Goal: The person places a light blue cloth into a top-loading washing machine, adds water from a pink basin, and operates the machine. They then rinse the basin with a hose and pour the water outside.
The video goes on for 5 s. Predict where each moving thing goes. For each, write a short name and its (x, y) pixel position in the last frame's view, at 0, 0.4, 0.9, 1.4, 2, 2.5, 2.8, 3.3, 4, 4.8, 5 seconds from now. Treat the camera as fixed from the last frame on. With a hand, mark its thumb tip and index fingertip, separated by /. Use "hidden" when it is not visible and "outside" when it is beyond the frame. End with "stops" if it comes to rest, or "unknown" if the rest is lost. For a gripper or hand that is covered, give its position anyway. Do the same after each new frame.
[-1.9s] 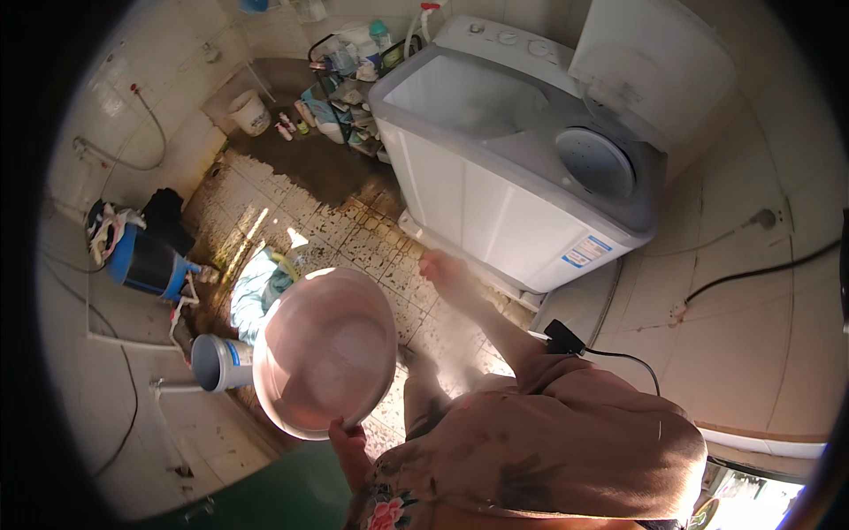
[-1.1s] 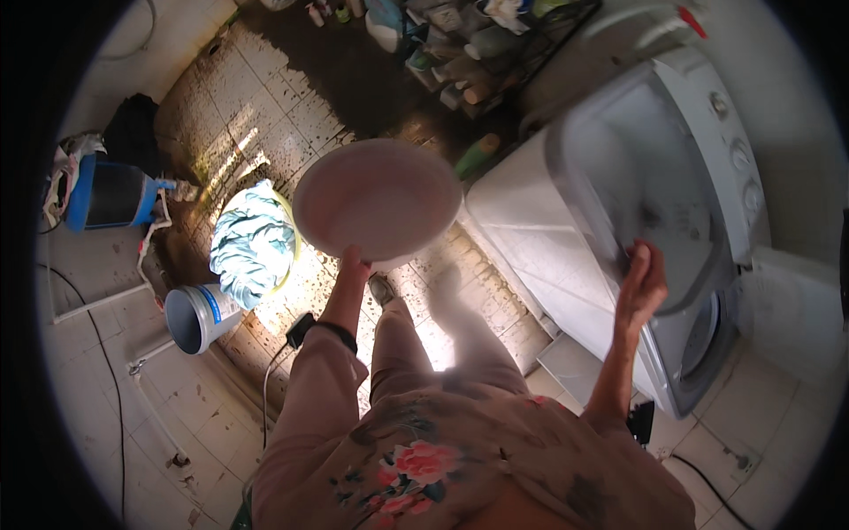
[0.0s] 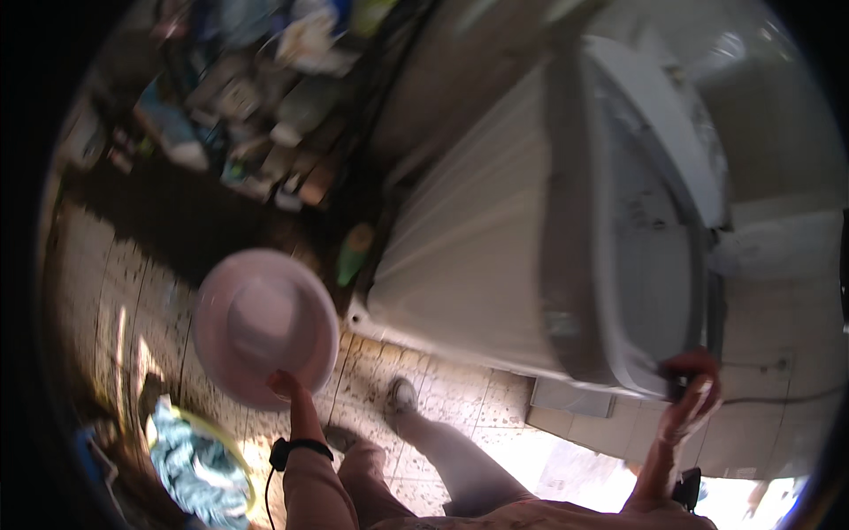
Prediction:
white corrugated drain hose: hidden (436, 85) (432, 86) (268, 245) (299, 288) (308, 288) (305, 283) (310, 270) (307, 281) (300, 275) (297, 277)
left hand: (280, 355)/(281, 358) (425, 128)/(423, 115) (439, 117)/(434, 106) (286, 246)/(278, 235) (276, 299)/(285, 294) (292, 309)/(287, 309) (303, 304)/(290, 297) (303, 295)/(292, 288) (300, 307)/(293, 300) (239, 325)/(236, 321) (229, 339)/(227, 337)
right hand: (707, 376)/(676, 368) (658, 393)/(653, 379) (670, 390)/(658, 376) (452, 453)/(442, 434) (316, 269)/(314, 276) (311, 273)/(317, 270) (311, 267)/(312, 266) (327, 252)/(318, 262) (316, 267)/(324, 251) (292, 282)/(291, 275) (290, 282)/(289, 276)

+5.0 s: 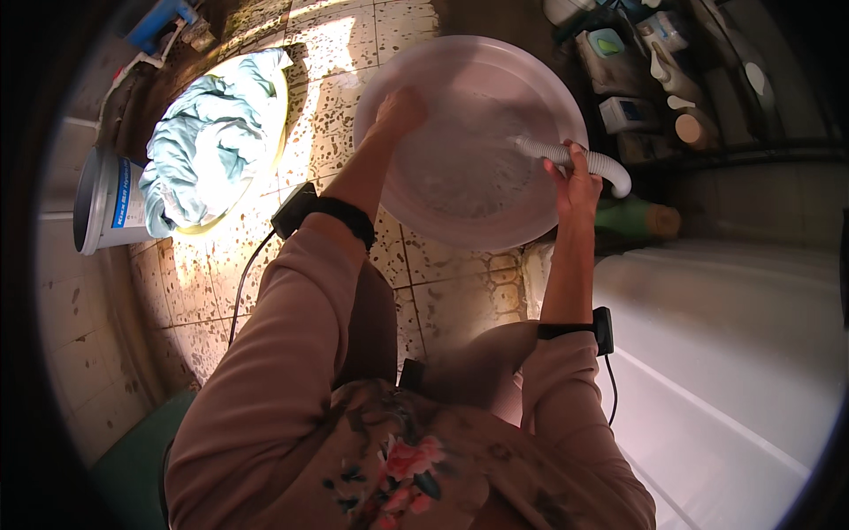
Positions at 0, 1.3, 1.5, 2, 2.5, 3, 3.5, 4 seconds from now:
white corrugated drain hose: (568, 156) (559, 155) (559, 152) (561, 145) (556, 147) (538, 153) (575, 164) (581, 165)
left hand: (422, 108)/(421, 106) (469, 125)/(474, 136) (473, 113)/(473, 124) (496, 93)/(493, 94) (520, 116)/(519, 116) (502, 121)/(504, 141) (554, 147)/(560, 146) (563, 161)/(578, 161)
right hand: (573, 146)/(572, 144) (588, 147)/(580, 146) (587, 147)/(580, 146) (600, 149)/(586, 148) (584, 148)/(575, 147) (561, 148)/(559, 150) (545, 155)/(548, 160) (550, 155)/(551, 157)

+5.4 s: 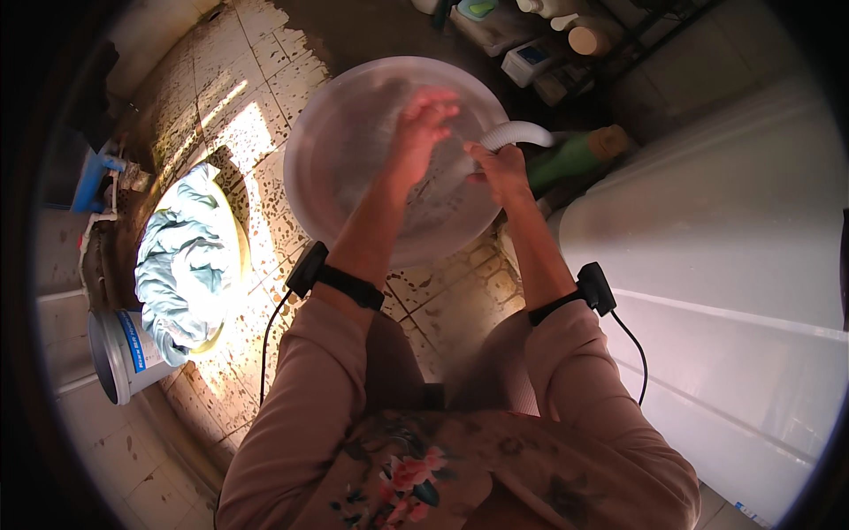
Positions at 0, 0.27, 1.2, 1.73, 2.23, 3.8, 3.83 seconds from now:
white corrugated drain hose: (488, 142) (475, 152) (455, 151) (468, 155) (460, 150) (483, 133) (484, 132)
left hand: (431, 99)/(439, 97) (293, 116)/(296, 116) (419, 144)/(422, 162) (430, 144)/(433, 144) (415, 140)/(416, 142) (310, 189)/(313, 205) (308, 189)/(313, 205)
right hand: (467, 145)/(475, 152) (475, 137)/(480, 146) (471, 137)/(470, 144) (485, 142)/(479, 153) (534, 158)/(530, 164) (497, 126)/(504, 123) (498, 124)/(505, 122)

